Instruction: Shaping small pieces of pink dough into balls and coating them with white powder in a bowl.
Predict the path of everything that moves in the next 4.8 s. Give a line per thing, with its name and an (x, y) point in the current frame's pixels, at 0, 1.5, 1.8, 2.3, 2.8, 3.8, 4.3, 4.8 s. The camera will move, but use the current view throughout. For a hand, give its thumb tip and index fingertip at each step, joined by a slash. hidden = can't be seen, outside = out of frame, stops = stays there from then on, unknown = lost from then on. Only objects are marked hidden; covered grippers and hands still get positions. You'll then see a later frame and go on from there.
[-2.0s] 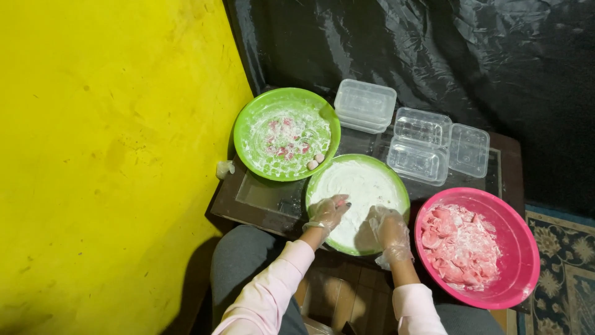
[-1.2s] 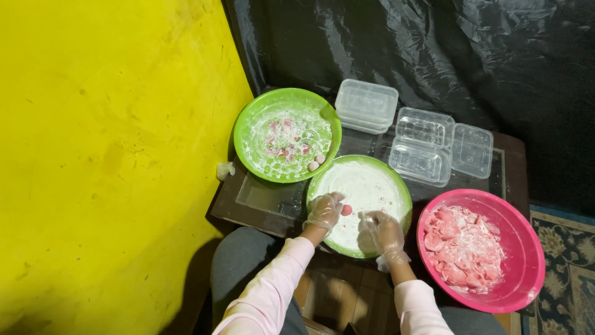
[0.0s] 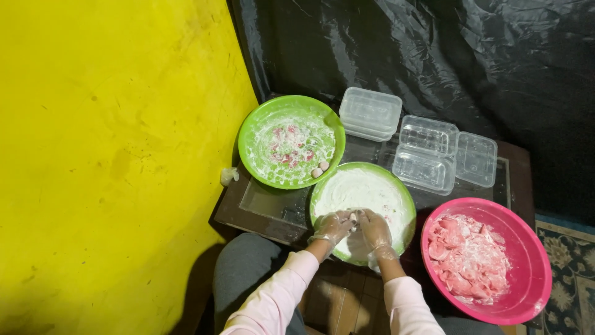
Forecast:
small pink dough ball: (353, 218) (355, 222) (354, 221) (355, 217) hidden hidden hidden (332, 156)
right hand: (356, 213)/(354, 211) (357, 223)/(356, 220) (351, 227)/(352, 214) (359, 219)/(356, 213) (347, 228)/(345, 217) (328, 153)/(326, 155) (323, 153)/(324, 159) (360, 195)/(360, 204)

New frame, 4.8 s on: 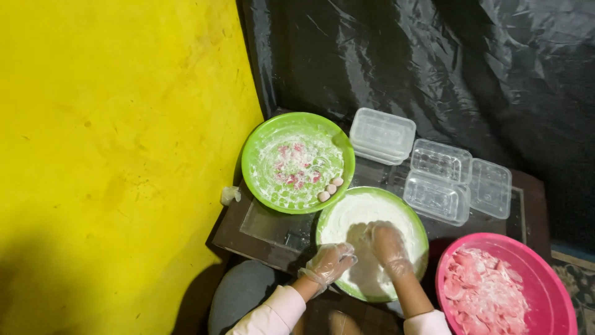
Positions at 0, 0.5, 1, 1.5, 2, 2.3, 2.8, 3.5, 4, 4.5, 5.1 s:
piece of pink dough: hidden hidden hidden (469, 283) hidden hidden hidden hidden (493, 301) (427, 280) (412, 280)
left hand: (354, 257)/(352, 249) (402, 278)/(401, 269) (453, 293)/(447, 288) (474, 268)/(492, 297) (455, 264)/(478, 280) (464, 267)/(486, 278) (463, 264)/(482, 278) (466, 282)/(469, 294) (477, 275)/(494, 291) (433, 288)/(435, 283) (407, 286)/(409, 279)
right hand: (369, 228)/(369, 238) (469, 287)/(471, 265) (453, 286)/(460, 274) (479, 291)/(473, 277) (461, 293)/(464, 279) (470, 287)/(470, 279) (460, 277)/(468, 281) (466, 291)/(470, 293) (519, 314)/(511, 305) (448, 312)/(439, 274) (412, 288)/(414, 277)

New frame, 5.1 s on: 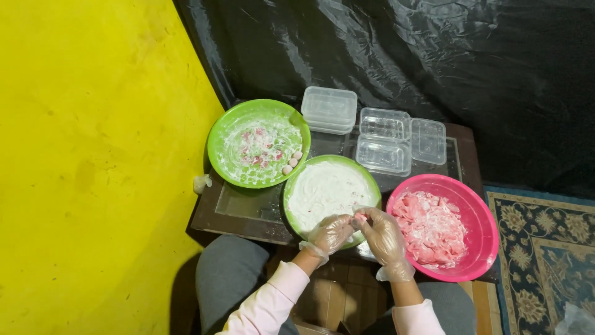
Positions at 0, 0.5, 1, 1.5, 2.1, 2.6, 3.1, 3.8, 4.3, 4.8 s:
piece of pink dough: (360, 218) (348, 220) (338, 217) (346, 221) (347, 221) (349, 224) (338, 216) (345, 224) (348, 229) (338, 225)
left hand: (360, 228)/(362, 222) (348, 221)/(354, 214) (343, 221)/(343, 210) (339, 228)/(338, 230) (341, 234)/(348, 224) (347, 228)/(345, 226) (338, 220)/(339, 209) (349, 227)/(347, 229) (346, 237)/(349, 237) (334, 219)/(340, 225)
right hand: (354, 219)/(355, 211) (356, 206)/(353, 209) (357, 227)/(349, 211) (334, 224)/(340, 213) (355, 207)/(351, 213) (350, 209)/(352, 203) (353, 226)/(350, 212) (343, 224)/(342, 217) (353, 214)/(348, 218) (346, 225)/(342, 212)

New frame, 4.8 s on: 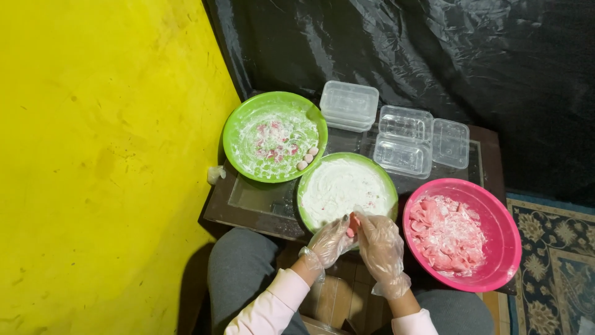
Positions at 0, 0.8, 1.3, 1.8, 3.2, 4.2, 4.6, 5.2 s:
left hand: (349, 219)/(354, 224) (351, 222)/(352, 229) (357, 231)/(362, 225) (346, 217)/(346, 224) (349, 218)/(359, 213) (353, 227)/(358, 230) (346, 223)/(358, 223) (351, 221)/(356, 219)
right hand: (362, 226)/(358, 212) (352, 229)/(352, 217) (369, 205)/(364, 225) (365, 232)/(351, 210) (361, 231)/(352, 205) (366, 210)/(357, 222) (359, 224)/(355, 206) (354, 225)/(355, 214)

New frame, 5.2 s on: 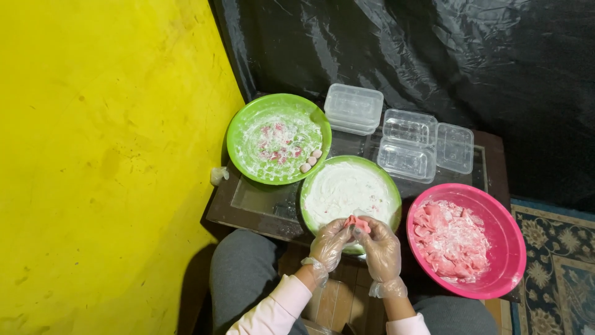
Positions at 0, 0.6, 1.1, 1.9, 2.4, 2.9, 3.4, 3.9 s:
piece of pink dough: (357, 223) (361, 225) (351, 210) (364, 222) (362, 217) (355, 224) (349, 225) (354, 223)
left hand: (353, 224)/(358, 222) (354, 235)/(362, 229) (355, 217)/(359, 206) (355, 229)/(369, 217) (362, 246)/(364, 210) (319, 204)/(345, 189) (346, 201)/(349, 191) (345, 206)/(368, 207)
right hand: (357, 228)/(358, 217) (373, 209)/(369, 219) (372, 230)/(364, 205) (367, 220)/(365, 205) (363, 220)/(365, 208) (360, 222)/(358, 217) (355, 234)/(352, 219) (354, 229)/(352, 216)

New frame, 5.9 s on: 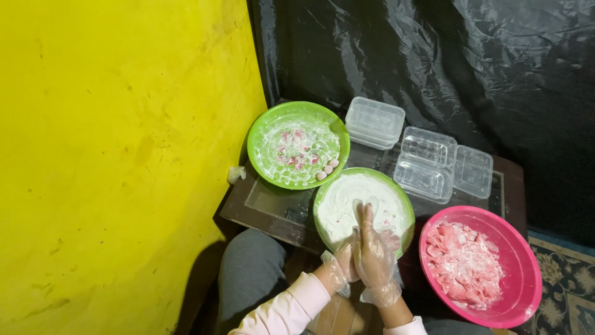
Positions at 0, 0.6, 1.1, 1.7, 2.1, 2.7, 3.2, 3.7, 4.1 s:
left hand: (353, 229)/(362, 208) (351, 222)/(367, 202) (320, 201)/(344, 190) (316, 205)/(371, 204) (314, 215)/(348, 195) (317, 207)/(372, 203) (313, 201)/(346, 187) (323, 213)/(336, 183) (317, 207)/(330, 177)
right hand: (347, 235)/(365, 206) (349, 224)/(364, 196) (336, 243)/(349, 210) (352, 210)/(367, 188) (322, 238)/(338, 206) (349, 207)/(367, 183) (321, 236)/(331, 201) (332, 207)/(352, 182) (325, 232)/(341, 204)

